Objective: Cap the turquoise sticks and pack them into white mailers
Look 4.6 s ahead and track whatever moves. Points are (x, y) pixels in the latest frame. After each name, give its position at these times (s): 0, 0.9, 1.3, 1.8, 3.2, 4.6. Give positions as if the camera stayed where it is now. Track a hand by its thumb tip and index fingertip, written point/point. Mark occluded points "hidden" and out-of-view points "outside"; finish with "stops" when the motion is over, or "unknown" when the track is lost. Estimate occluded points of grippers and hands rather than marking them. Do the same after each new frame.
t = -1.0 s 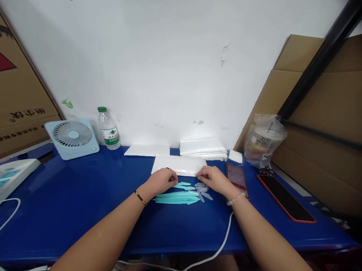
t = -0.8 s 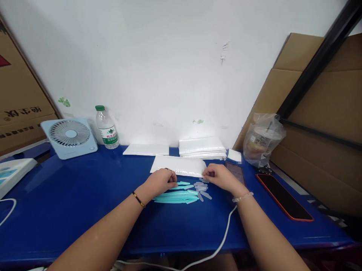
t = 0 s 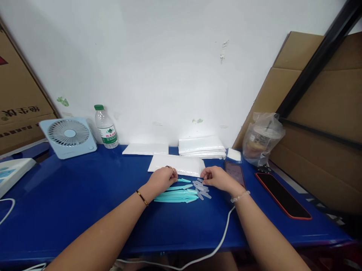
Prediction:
right hand: (204, 183)/(202, 181) (211, 180)/(203, 173) (213, 184)/(204, 177) (200, 175)/(199, 176) (201, 178)/(197, 177) (199, 177)/(194, 176)

